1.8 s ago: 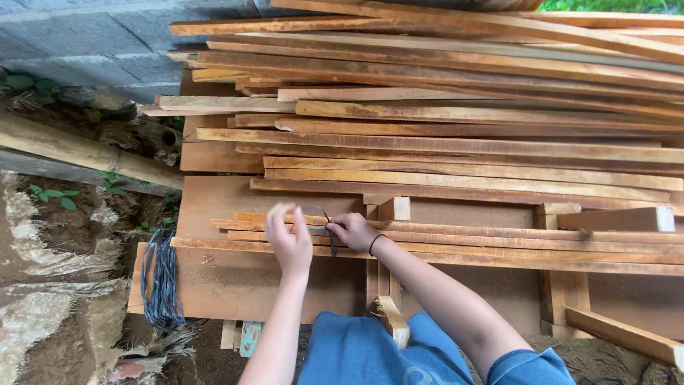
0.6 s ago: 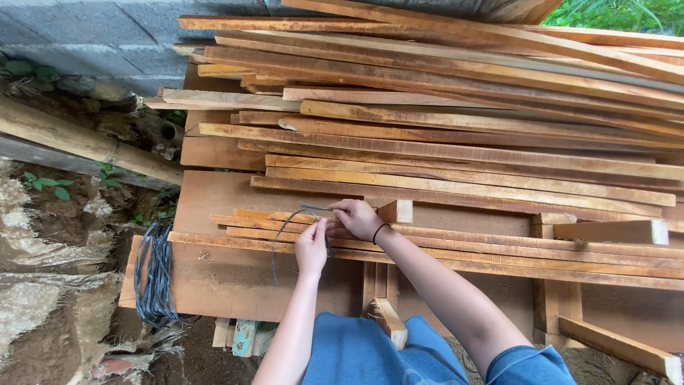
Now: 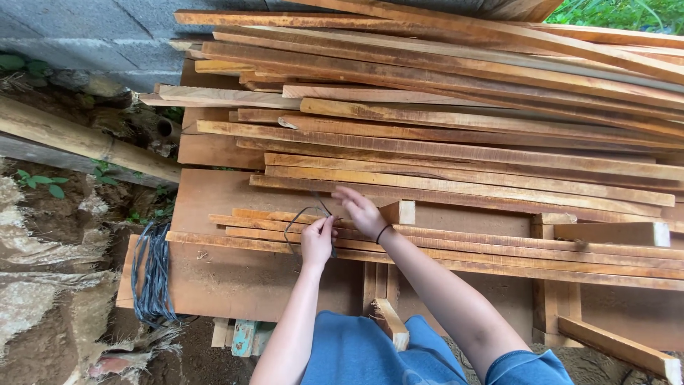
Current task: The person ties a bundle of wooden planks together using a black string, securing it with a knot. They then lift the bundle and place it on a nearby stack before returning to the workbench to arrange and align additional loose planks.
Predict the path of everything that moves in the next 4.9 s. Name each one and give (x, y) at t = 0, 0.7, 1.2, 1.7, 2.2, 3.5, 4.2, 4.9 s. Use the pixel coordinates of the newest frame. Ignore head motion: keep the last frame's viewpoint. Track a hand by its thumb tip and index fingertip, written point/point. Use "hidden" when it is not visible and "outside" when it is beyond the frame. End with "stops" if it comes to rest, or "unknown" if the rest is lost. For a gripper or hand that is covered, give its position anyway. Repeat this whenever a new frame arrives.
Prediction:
black string: (329, 218) (326, 217) (333, 216) (334, 211) (331, 211) (327, 202) (326, 195) (327, 216)
left hand: (332, 219)/(338, 222) (326, 172)/(334, 186) (354, 174)/(358, 185) (334, 215)/(334, 214) (332, 214)/(332, 213) (322, 200)/(338, 211) (317, 225)/(322, 241) (331, 196)/(328, 217)
right hand: (345, 201)/(332, 189) (337, 219)/(334, 218) (335, 214)/(337, 219) (336, 205)/(334, 210) (337, 210)/(334, 203) (334, 176)/(323, 170) (331, 196)/(327, 195) (328, 215)/(327, 222)

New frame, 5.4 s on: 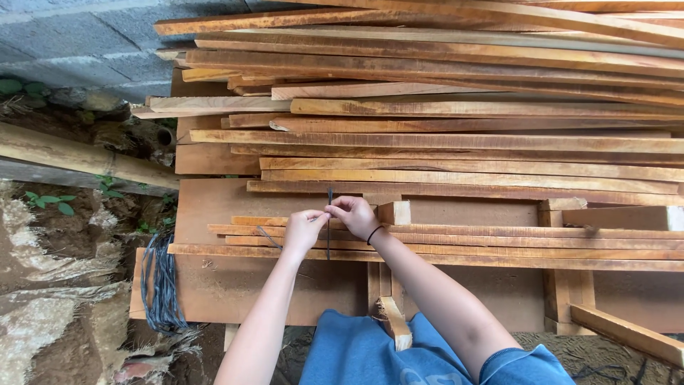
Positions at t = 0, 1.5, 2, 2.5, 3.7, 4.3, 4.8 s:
black string: (329, 217) (325, 223) (323, 230) (329, 229) (340, 226) (338, 230) (344, 230)
left hand: (329, 216)/(327, 215) (324, 220)/(325, 238) (320, 243)/(321, 261) (328, 234)/(328, 239) (337, 228)/(337, 231) (338, 232)/(339, 238) (329, 219)/(342, 219)
right hand: (328, 209)/(327, 210) (323, 197)/(328, 210) (322, 201)/(326, 212) (322, 203)/(321, 217) (342, 218)/(341, 215) (330, 191)/(330, 209) (339, 196)/(344, 203)

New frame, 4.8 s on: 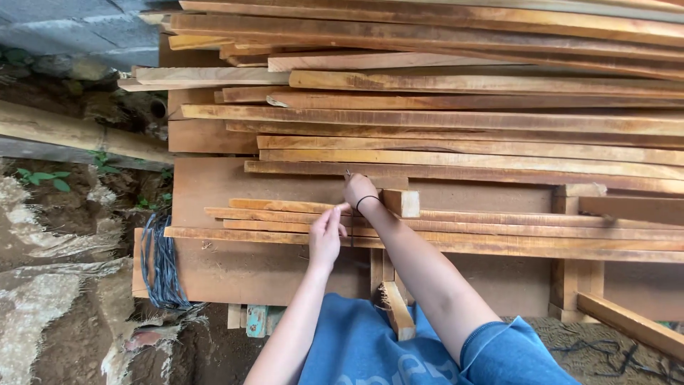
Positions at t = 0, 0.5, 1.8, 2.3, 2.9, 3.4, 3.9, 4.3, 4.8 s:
black string: (352, 217) (352, 214) (355, 215) (355, 212) (350, 214) (350, 215) (351, 213) (351, 210) (343, 204)
left hand: (336, 208)/(350, 208) (351, 214)/(349, 219) (351, 219)/(352, 230) (353, 223)/(347, 222) (349, 221)/(352, 234) (352, 215)/(353, 235) (353, 214)/(351, 229) (357, 218)/(349, 229) (323, 177)/(326, 183)
right hand: (346, 180)/(351, 187) (351, 171)/(351, 186) (353, 190)/(351, 193) (353, 202)/(352, 202) (346, 191)/(345, 190) (348, 187)/(345, 187) (349, 200)/(346, 204) (346, 199)/(343, 202) (342, 203)/(342, 202)

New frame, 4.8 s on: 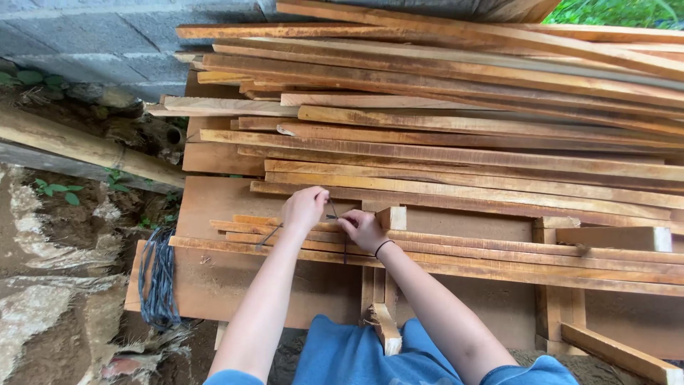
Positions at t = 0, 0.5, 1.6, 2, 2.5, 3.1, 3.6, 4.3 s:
black string: (341, 221) (347, 220) (348, 224) (350, 223) (351, 227) (354, 230) (357, 216) (347, 221)
left hand: (324, 194)/(326, 201) (344, 220)/(347, 215) (343, 217)/(342, 216) (344, 217)/(344, 216) (342, 206)/(342, 207) (347, 198)/(344, 200) (306, 191)/(303, 189) (212, 285)/(214, 282)
right hand: (340, 221)/(341, 220) (349, 213)/(346, 218) (350, 218)/(351, 223) (351, 219)/(351, 221) (366, 238)/(366, 237) (364, 238)/(361, 244) (352, 210)/(354, 203) (235, 282)/(238, 274)

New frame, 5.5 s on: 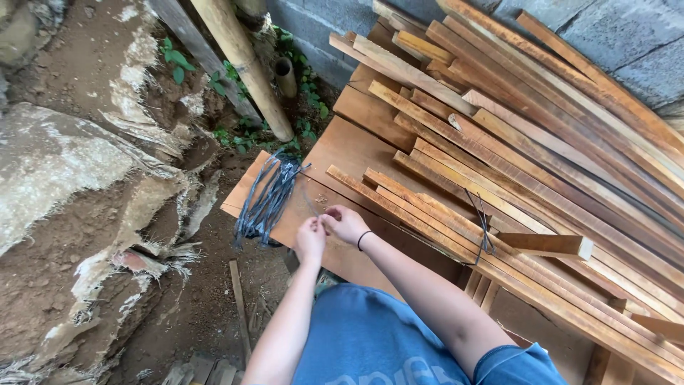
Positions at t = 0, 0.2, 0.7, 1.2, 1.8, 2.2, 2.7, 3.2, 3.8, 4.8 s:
black string: (317, 216) (340, 211) (399, 199) (562, 274) (489, 379) (534, 376) (569, 375) (633, 363) (622, 322) (626, 323)
left hand: (320, 222)/(320, 222) (352, 240)/(353, 248) (390, 232)/(398, 228) (561, 265)/(553, 266) (596, 322)/(583, 309) (598, 315)/(569, 309) (619, 323)/(605, 330) (644, 346)/(634, 342) (628, 327)/(611, 330) (603, 332)/(601, 330)
right hand: (323, 219)/(326, 215) (327, 215)/(334, 207) (404, 204)/(391, 198) (567, 282)/(558, 273) (545, 365)/(533, 361) (552, 363)/(541, 355) (563, 372)/(552, 369) (640, 378)/(629, 376) (616, 336)/(617, 327) (642, 339)/(633, 334)

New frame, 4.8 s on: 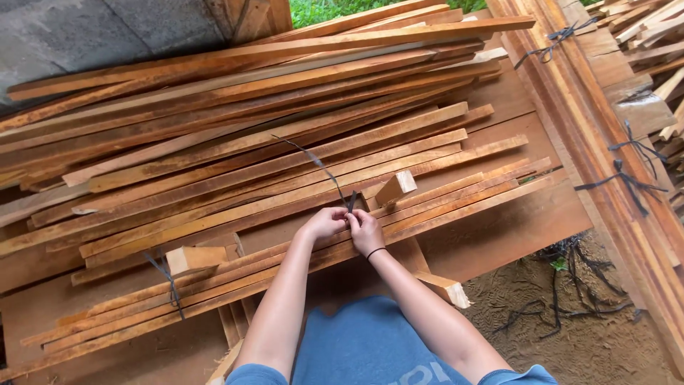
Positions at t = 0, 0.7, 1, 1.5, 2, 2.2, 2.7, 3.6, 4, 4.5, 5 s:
black string: (346, 207) (356, 206) (353, 203) (364, 189) (360, 193) (350, 209) (350, 206) (352, 211) (347, 214) (348, 217) (351, 210)
left hand: (348, 225)/(353, 220) (342, 214)/(343, 215) (334, 194)/(334, 194) (350, 216)/(351, 217) (359, 224)/(358, 224) (354, 214)/(354, 216) (355, 209)/(352, 211) (356, 216)/(355, 215) (352, 219)/(350, 221) (353, 220)/(351, 220) (351, 208)/(353, 218)
right hand: (351, 216)/(346, 217) (356, 213)/(359, 206) (358, 212)/(355, 208) (364, 174)/(354, 191) (351, 177)/(369, 171) (360, 220)/(358, 216) (348, 222)/(346, 221) (361, 209)/(358, 215) (360, 226)/(353, 214) (360, 229)/(353, 225) (360, 214)/(359, 211)

